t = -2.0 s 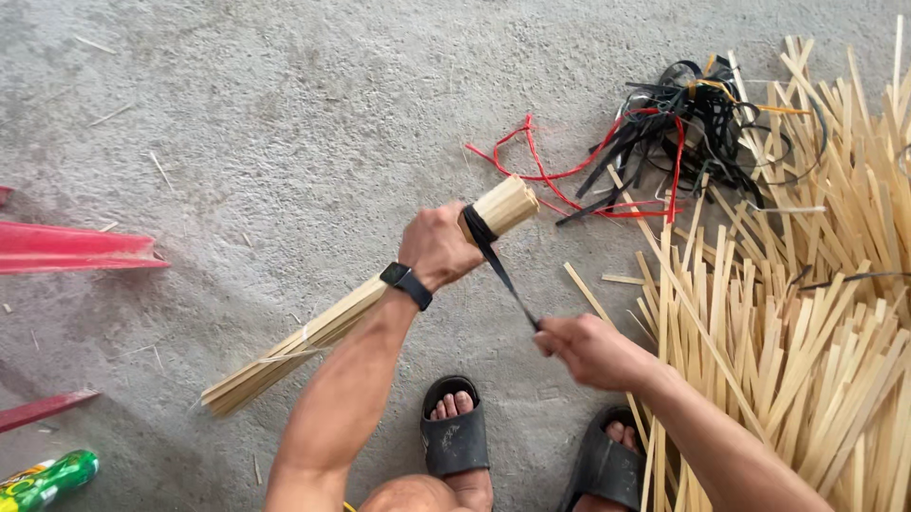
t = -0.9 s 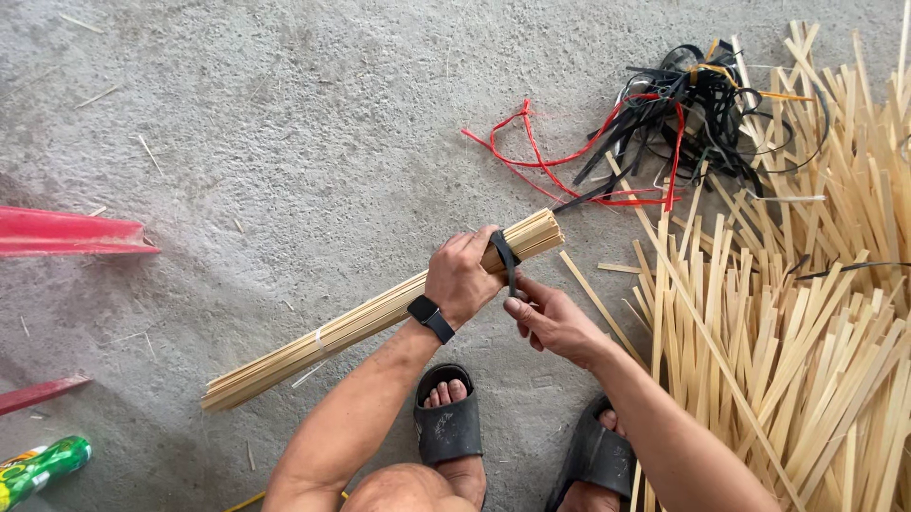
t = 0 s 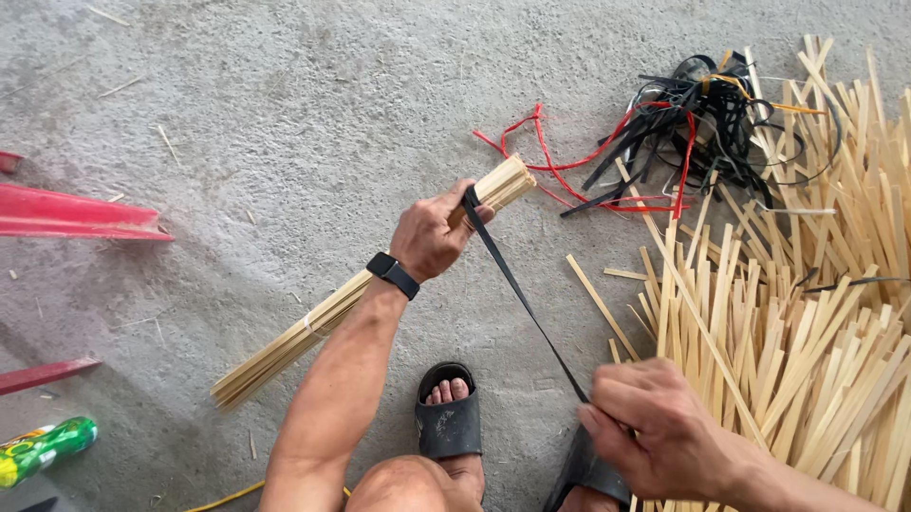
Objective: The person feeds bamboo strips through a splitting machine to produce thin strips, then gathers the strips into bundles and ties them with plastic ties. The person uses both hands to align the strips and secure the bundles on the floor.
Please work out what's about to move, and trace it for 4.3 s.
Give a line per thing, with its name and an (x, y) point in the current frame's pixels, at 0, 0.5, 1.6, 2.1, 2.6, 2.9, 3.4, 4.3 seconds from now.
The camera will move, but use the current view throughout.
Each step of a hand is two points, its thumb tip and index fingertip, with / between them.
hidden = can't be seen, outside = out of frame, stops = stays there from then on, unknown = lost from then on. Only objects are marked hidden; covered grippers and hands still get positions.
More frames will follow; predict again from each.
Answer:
bamboo strip bundle with white tie: (373, 282) (422, 348) (421, 328) (406, 319) (408, 315) (452, 273) (358, 147) (356, 126)
black binding strap: (491, 245) (539, 308) (539, 282) (532, 259) (525, 256) (580, 207) (332, 89) (358, 24)
left hand: (493, 209)/(480, 185) (557, 339)/(521, 264) (553, 304)/(548, 258) (541, 283)/(530, 238) (537, 279)/(525, 237) (446, 319)/(457, 245) (473, 196)/(457, 141) (458, 169)/(449, 149)
right hand: (588, 408)/(635, 426) (534, 256)/(540, 257) (542, 315)/(560, 322) (543, 282)/(557, 297) (478, 309)/(492, 284) (485, 239)/(507, 201) (260, 158)/(279, 108) (264, 105)/(289, 71)

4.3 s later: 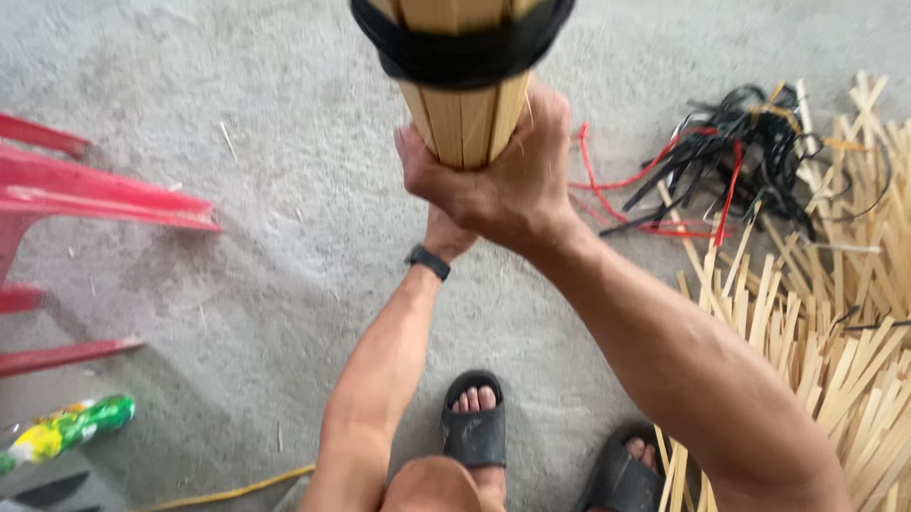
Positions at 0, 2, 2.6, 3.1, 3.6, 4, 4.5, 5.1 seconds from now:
bamboo strip bundle with white tie: (463, 149) (322, 259) hidden hidden (307, 231) stops
black binding strap: (458, 54) hidden hidden hidden hidden hidden hidden (274, 89)
bunch of bamboo strips: hidden outside outside outside outside outside outside (860, 462)
left hand: (518, 189)/(511, 169) (399, 257)/(349, 230) outside/(708, 489) outside/(733, 468) (773, 478)/(711, 437) (762, 475)/(717, 447) (877, 505)/(776, 376) outside
right hand: (400, 129)/(424, 100) outside outside outside outside outside outside outside

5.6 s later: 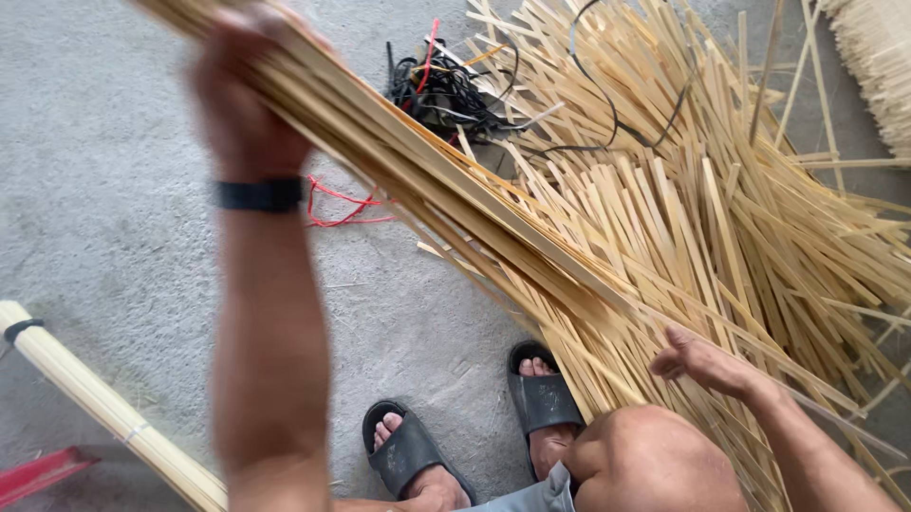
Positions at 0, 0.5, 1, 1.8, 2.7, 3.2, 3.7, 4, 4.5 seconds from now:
bunch of bamboo strips: (427, 185) (158, 147) (156, 172) (158, 158) (169, 179) (125, 175) (105, 167) (85, 196) (181, 149)
left hand: outside/(242, 4) (27, 27)/outside (163, 197)/outside (153, 183)/outside (89, 190)/(78, 120) (92, 125)/outside (94, 132)/outside (22, 214)/outside (273, 275)/(76, 184)
right hand: (660, 317)/(648, 341) (344, 237)/(276, 36) (185, 249)/(158, 177) (185, 212)/(161, 185) (183, 252)/(138, 174) (146, 250)/(116, 167) (95, 249)/(78, 166) (183, 278)/(163, 200) (126, 203)/(137, 190)

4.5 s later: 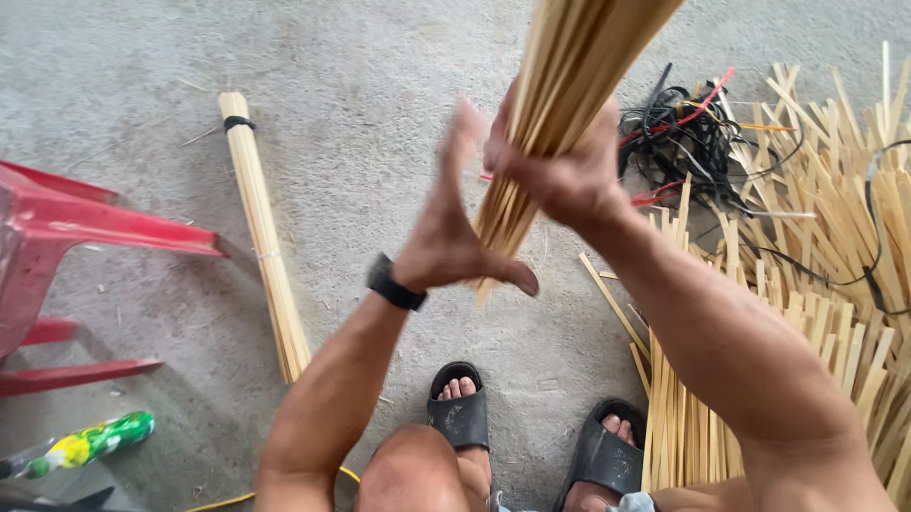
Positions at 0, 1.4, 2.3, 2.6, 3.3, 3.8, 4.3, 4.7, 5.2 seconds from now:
bunch of bamboo strips: (548, 121) (407, 204) (533, 272) (554, 282) (503, 251) (502, 282) (510, 286) (512, 286) (501, 285)
short red plastic tie: hidden (557, 215) (485, 267) (503, 315) (463, 275) (505, 295) (505, 287) (495, 307) (490, 308)
left hand: (537, 265)/(470, 108) (436, 302)/(431, 291) (488, 303)/(485, 281) (492, 297)/(503, 269) (495, 302)/(498, 280) (514, 324)/(505, 280) (512, 318)/(488, 300) (515, 320)/(504, 330) (509, 308)/(493, 309)
right hand: (489, 144)/(496, 136) (565, 215)/(571, 209) (487, 256)/(487, 257) (498, 279)/(502, 273) (497, 291)/(498, 293) (479, 283)/(477, 280) (483, 281)/(488, 306) (481, 296)/(479, 312) (480, 295)/(481, 318)

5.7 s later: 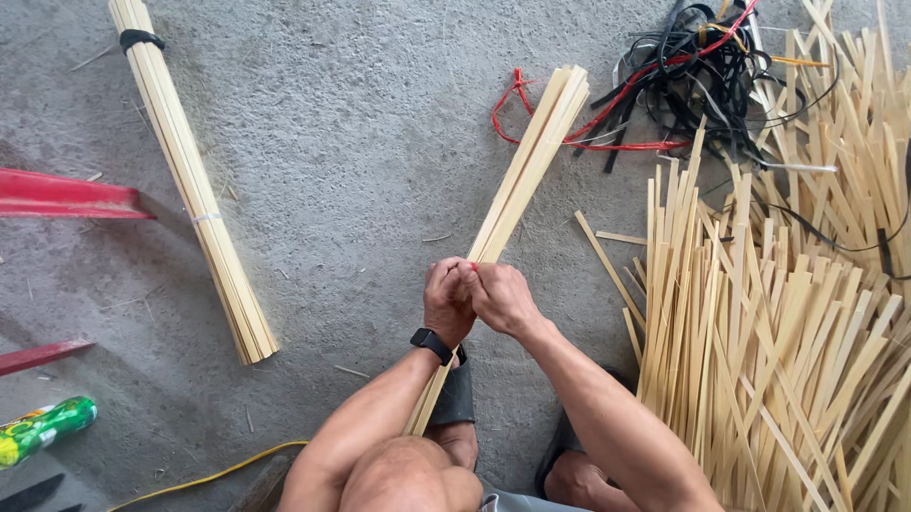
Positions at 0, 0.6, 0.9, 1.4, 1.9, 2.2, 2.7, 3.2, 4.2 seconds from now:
bunch of bamboo strips: (487, 249) (487, 253) (488, 250) (488, 247) (481, 241) (480, 241) (483, 242) (473, 231) (482, 230)
left hand: (482, 266)/(476, 249) (482, 274)/(485, 267) (482, 285)/(483, 275) (468, 268)/(463, 265) (435, 238)/(439, 238) (433, 229)/(429, 233) (475, 265)/(476, 246) (480, 245)/(481, 239) (481, 261)/(476, 255)
right hand: (455, 259)/(468, 280) (477, 278)/(480, 276) (475, 277)/(473, 273) (477, 275)/(481, 275) (471, 248)/(462, 261) (468, 243)/(469, 266) (460, 259)/(457, 260) (457, 242)/(462, 244) (472, 259)/(468, 251)

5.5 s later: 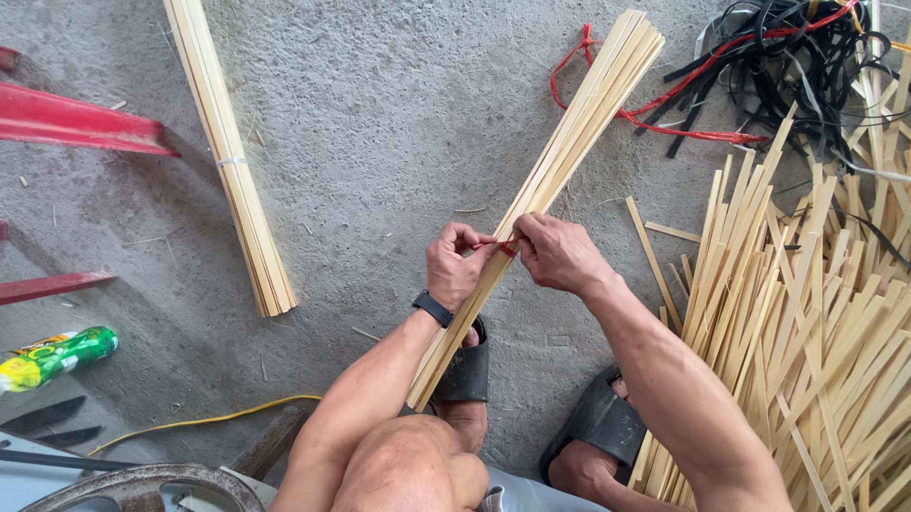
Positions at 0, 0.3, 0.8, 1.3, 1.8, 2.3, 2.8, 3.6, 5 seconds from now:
bunch of bamboo strips: (524, 213) (519, 210) (606, 168) (541, 77) (511, 43) outside outside (535, 198) (411, 254)
short red plastic tie: (501, 246) (493, 243) (537, 222) (513, 131) (473, 137) hidden hidden hidden (364, 273)
tangle of black plastic ties: (790, 60) (790, 60) (790, 60) (790, 60) (790, 60) (790, 60) (790, 60) (790, 60) outside
long black plastic strap: (875, 235) (875, 235) (875, 235) (875, 235) (875, 235) (875, 235) (905, 257) outside outside
left hand: (503, 233)/(486, 229) (501, 246)/(469, 225) (511, 281)/(504, 234) (556, 173)/(541, 119) (543, 132)/(514, 80) (574, 77)/outside unknown
right hand: (514, 239)/(516, 232) (521, 232)/(528, 218) (628, 90)/(634, 90) unknown

